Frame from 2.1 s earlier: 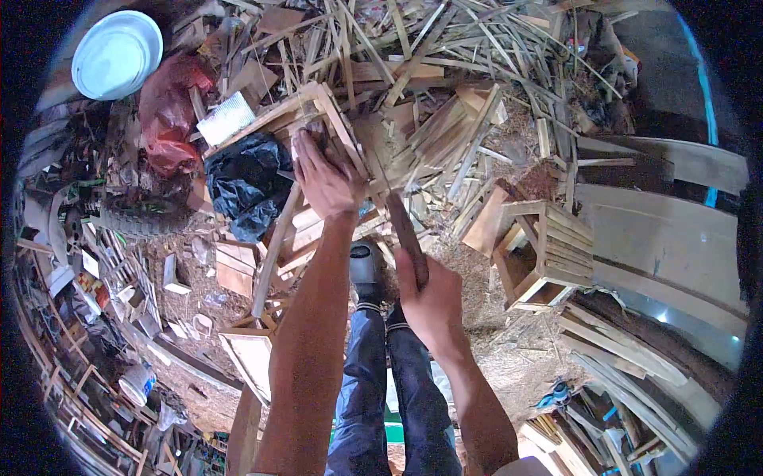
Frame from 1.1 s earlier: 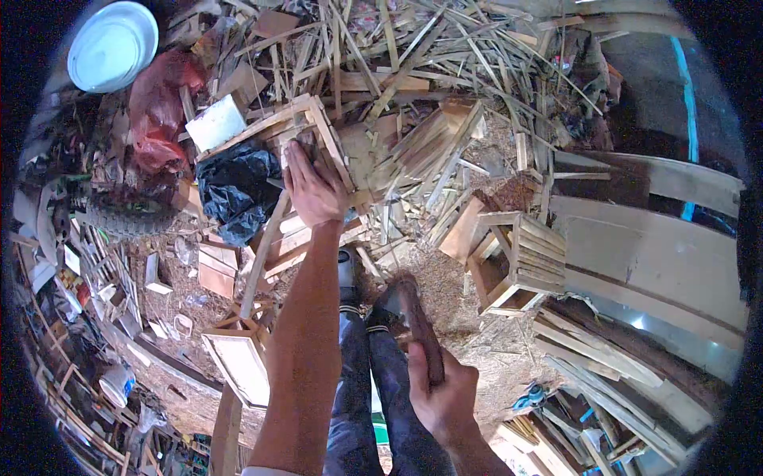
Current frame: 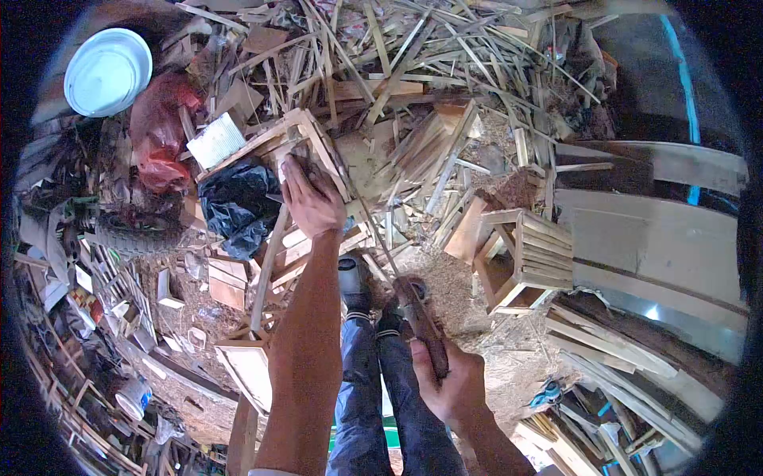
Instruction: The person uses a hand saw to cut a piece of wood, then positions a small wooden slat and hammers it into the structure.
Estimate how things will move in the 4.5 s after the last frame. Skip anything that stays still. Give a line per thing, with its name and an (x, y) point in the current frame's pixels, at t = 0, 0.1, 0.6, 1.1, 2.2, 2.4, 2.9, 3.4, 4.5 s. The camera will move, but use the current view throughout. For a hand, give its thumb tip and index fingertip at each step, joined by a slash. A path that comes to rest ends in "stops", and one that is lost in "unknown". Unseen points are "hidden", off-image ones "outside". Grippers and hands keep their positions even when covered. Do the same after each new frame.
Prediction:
hand saw with wooden handle: (389, 259) (384, 257) (387, 267) (390, 247) (389, 177) (394, 182) (386, 183) stops
hammer with wooden handle: (271, 256) (271, 256) (271, 256) (271, 256) (271, 256) (271, 256) (282, 246) (320, 267) (443, 288)
small pale wooden slat: (348, 212) (348, 211) (346, 209) (344, 208) (339, 218) (334, 220) (224, 249) (253, 273) (417, 268)
left hand: (317, 173)/(288, 154) (317, 173)/(288, 154) (317, 171)/(286, 154) (312, 170)/(286, 153) (325, 196)/(306, 178) (335, 234)/(320, 217) (221, 243)/(228, 240) (250, 270)/(250, 261) (339, 224)/(334, 219)
right hand: (413, 343)/(424, 341) (407, 346)/(416, 341) (417, 339)/(429, 360) (385, 295)/(398, 301) (399, 231)/(402, 222) (391, 232)/(390, 224) (288, 249)/(302, 245) (296, 261)/(311, 255) (424, 289)/(427, 276)

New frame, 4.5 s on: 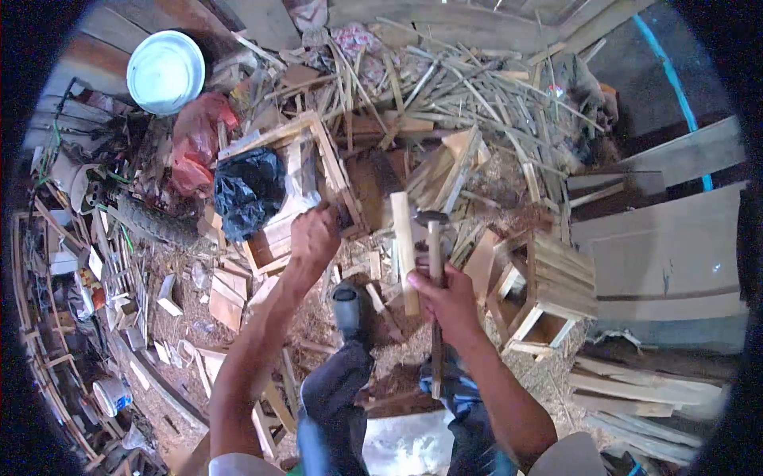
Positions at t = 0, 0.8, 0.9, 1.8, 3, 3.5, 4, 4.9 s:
hammer with wooden handle: (436, 280) (497, 294) (505, 297) (450, 326) (398, 225) (398, 233) (393, 222) (422, 247)
small pale wooden slat: (405, 252) (490, 260) (499, 258) (466, 296) (344, 230) (344, 233) (338, 231) (338, 240)
left hand: (334, 215)/(331, 212) (322, 203)/(320, 191) (312, 200)/(312, 193) (449, 326)/(438, 298) (338, 226)/(341, 213) (350, 225)/(344, 216) (342, 217)/(340, 213) (344, 213)/(343, 207)
right hand: (413, 275)/(418, 266) (493, 275)/(495, 263) (501, 272)/(505, 268) (453, 307)/(446, 305) (362, 209)/(377, 206) (366, 222)/(378, 213) (359, 213)/(369, 203) (385, 232)/(396, 226)

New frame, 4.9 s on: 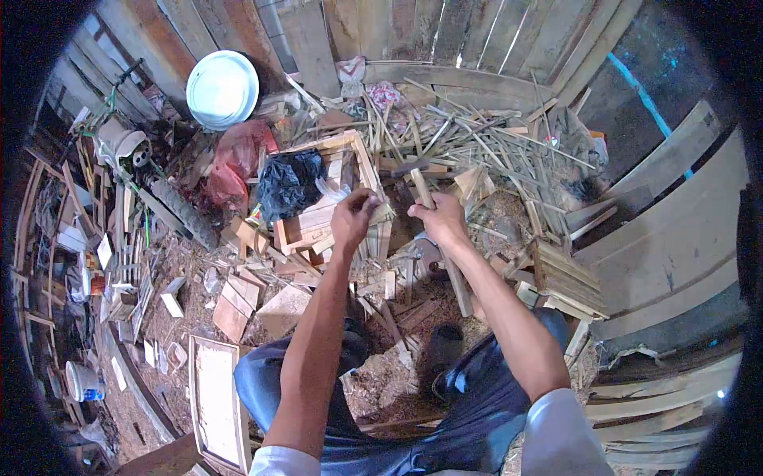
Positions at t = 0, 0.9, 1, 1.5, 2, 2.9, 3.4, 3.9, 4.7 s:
hammer with wooden handle: (440, 232) (450, 237) (450, 237) (450, 237) (442, 250) (432, 252) (429, 239) (415, 240) (415, 245)
small pale wooden slat: (367, 221) (367, 221) (368, 220) (370, 222) (366, 225) (363, 225) (355, 226) (351, 231) (350, 232)
left hand: (377, 196)/(375, 195) (378, 201)/(377, 199) (379, 201)/(378, 199) (384, 203)/(379, 201) stops
right hand: (410, 208)/(419, 208) (418, 213)/(427, 210) (418, 212)/(428, 210) (420, 213)/(430, 215) (416, 223)/(426, 227) (410, 227)/(418, 223) (419, 226)/(432, 209) (413, 251)/(421, 247) (416, 253)/(423, 247)

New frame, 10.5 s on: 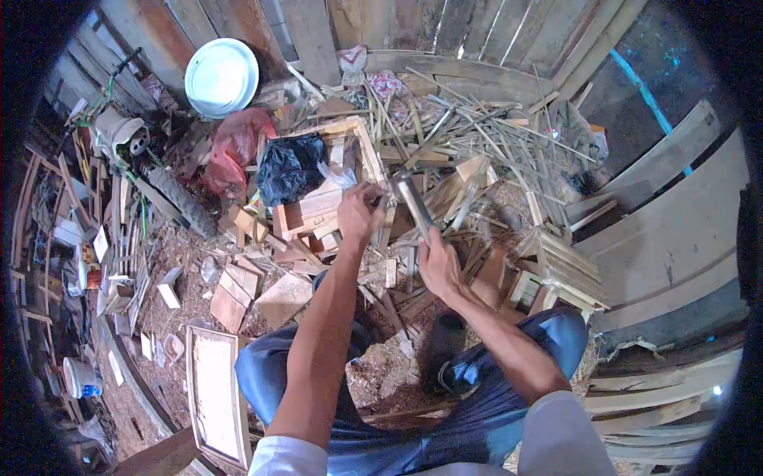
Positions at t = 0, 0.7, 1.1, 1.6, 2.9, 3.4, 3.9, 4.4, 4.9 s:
hammer with wooden handle: (426, 231) (425, 217) (433, 196) (423, 216) (419, 204) stops
small pale wooden slat: (356, 215) (356, 215) (381, 188) (346, 197) (367, 206) (375, 206) stops
left hand: (386, 193)/(380, 191) (379, 198)/(377, 186) (396, 178)/(392, 171) (303, 176)/(301, 176) (361, 185)/(363, 182) (364, 187)/(365, 187) (368, 183)/(360, 180) (357, 177)/(357, 171) (381, 185)/(377, 185)
right hand: (422, 237)/(428, 230) (423, 225)/(431, 223) (431, 202)/(437, 201) (403, 215)/(407, 213) (408, 202)/(411, 192) (406, 209)/(410, 198) (405, 207)/(409, 194) stops

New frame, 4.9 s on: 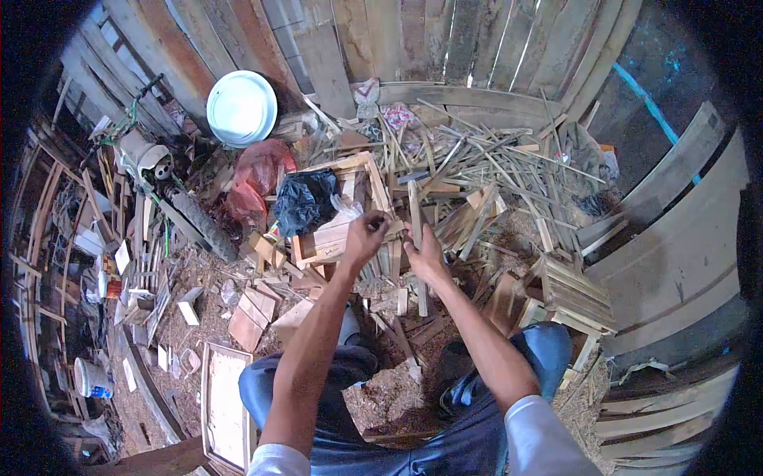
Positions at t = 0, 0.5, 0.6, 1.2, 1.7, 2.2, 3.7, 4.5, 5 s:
hammer with wooden handle: (418, 237) (420, 239) (422, 238) (417, 239) (418, 242) (417, 242) (434, 263) (424, 261) (424, 257)
small pale wooden slat: (381, 234) (386, 234) (388, 234) (384, 237) (385, 238) (385, 237) (371, 244) stops
right hand: (407, 241)/(411, 224) (409, 242)/(411, 223) (409, 243)/(411, 225) (403, 245)/(407, 228) (404, 245)/(407, 227) (401, 244)/(406, 225) (422, 256)/(433, 252) (422, 271)/(430, 261) (424, 269)/(432, 262)

